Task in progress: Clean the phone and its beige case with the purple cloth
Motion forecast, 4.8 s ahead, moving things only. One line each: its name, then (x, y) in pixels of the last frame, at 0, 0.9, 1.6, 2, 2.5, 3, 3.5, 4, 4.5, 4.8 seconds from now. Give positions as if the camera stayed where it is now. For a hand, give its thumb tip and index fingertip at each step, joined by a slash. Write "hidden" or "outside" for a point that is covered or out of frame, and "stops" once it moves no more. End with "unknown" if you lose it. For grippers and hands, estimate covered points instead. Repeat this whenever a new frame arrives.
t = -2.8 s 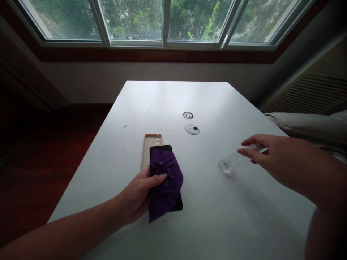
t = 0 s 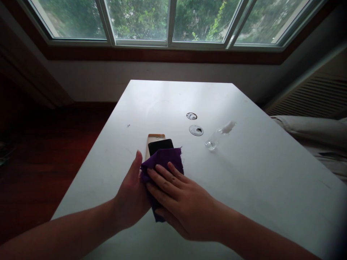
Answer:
black smartphone: (163, 172) (164, 175) (164, 174) (167, 176) (172, 178) (167, 188) (166, 187) (168, 184) (166, 182) (163, 184)
purple cloth: (162, 177) (166, 182) (164, 183) (157, 194) (166, 185) (162, 199) (163, 196) (157, 199) (166, 184) (170, 182)
left hand: (145, 152)/(172, 156) (145, 150)/(172, 156) (162, 169)/(165, 164) (152, 156)/(175, 162) (147, 155)/(175, 157) (144, 157)/(179, 156) (144, 159)/(179, 161) (143, 158)/(176, 160) (146, 156)/(171, 154) (156, 158)/(168, 160)
right hand: (165, 197)/(151, 173) (173, 184)/(171, 158) (167, 214)/(167, 221) (158, 202)/(153, 169) (161, 174)/(162, 146) (159, 186)/(164, 152) (160, 190)/(164, 157) (157, 200)/(155, 164) (165, 175)/(173, 147) (172, 168)/(166, 167)

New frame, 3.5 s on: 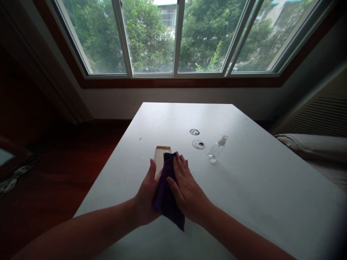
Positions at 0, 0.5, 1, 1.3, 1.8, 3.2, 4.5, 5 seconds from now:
black smartphone: (171, 184) (172, 183) (171, 181) (169, 183) (182, 180) (177, 165) (162, 162) (163, 162)
purple cloth: (169, 191) (164, 193) (170, 184) (174, 181) (185, 178) (180, 175) (173, 178) (187, 170)
left hand: (155, 161)/(181, 165) (155, 160)/(179, 166) (157, 158)/(175, 161) (164, 160)/(173, 166) (183, 188)/(181, 176) (167, 168)/(173, 165) (166, 168)/(165, 158) (164, 173)/(158, 158)
right hand: (166, 188)/(170, 161) (164, 195)/(163, 165) (171, 176)/(177, 156) (176, 169)/(171, 171) (183, 165)/(182, 167) (184, 162)/(177, 162) (169, 172)/(168, 171) (181, 164)/(184, 166)

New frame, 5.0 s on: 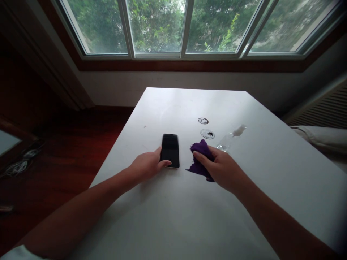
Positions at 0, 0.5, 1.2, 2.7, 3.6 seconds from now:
left hand: (172, 162)/(165, 147) (170, 164)/(166, 148) (170, 161)/(164, 151) (157, 133)/(162, 138) (174, 169)/(169, 149)
right hand: (192, 153)/(194, 155) (175, 169)/(173, 154) (176, 138)/(182, 134) (173, 169)/(168, 172) (183, 169)/(190, 181)

